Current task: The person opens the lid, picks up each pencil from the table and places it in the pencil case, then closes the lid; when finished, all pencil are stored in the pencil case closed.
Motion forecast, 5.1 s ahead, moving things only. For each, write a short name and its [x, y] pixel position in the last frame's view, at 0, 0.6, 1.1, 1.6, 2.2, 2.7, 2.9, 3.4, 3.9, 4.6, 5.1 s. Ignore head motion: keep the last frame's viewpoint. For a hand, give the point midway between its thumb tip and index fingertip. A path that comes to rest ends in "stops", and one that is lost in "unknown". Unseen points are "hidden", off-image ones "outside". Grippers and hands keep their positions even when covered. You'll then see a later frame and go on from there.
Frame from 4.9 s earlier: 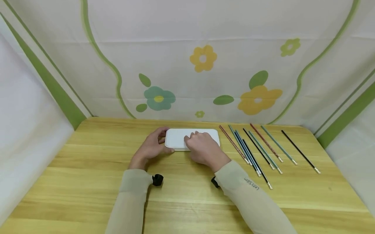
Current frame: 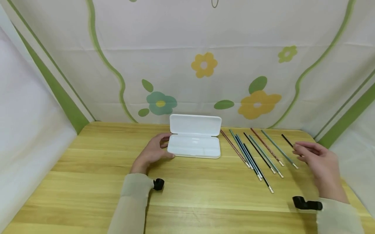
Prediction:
black pencil with white eraser: [289, 142] [289, 142] [289, 142] [289, 142] [306, 156] [306, 156] [306, 156] [305, 150] [297, 139] [267, 135] [246, 141]
right hand: [296, 145] [337, 158] [326, 160] [316, 164] [317, 169] [317, 169] [317, 169] [317, 165] [308, 155] [280, 148] [264, 152]

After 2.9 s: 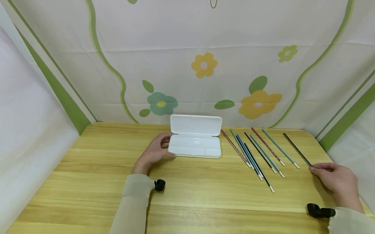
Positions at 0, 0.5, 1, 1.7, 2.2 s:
black pencil with white eraser: [302, 155] [301, 149] [291, 138] [262, 135] [242, 141]
right hand: [318, 169] [318, 165] [309, 154] [280, 148] [265, 151]

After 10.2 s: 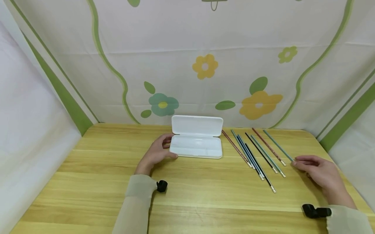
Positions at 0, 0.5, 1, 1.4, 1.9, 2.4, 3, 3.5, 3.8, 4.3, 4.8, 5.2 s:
teal striped pencil with white eraser: [281, 149] [284, 149] [285, 150] [285, 148] [284, 144] [280, 135] [258, 137] [235, 146] [226, 153] [215, 150] [206, 145] [200, 143]
right hand: [296, 162] [297, 161] [296, 161] [298, 160] [297, 158] [294, 151] [277, 151] [257, 158] [247, 163] [241, 158] [228, 149] [220, 145]

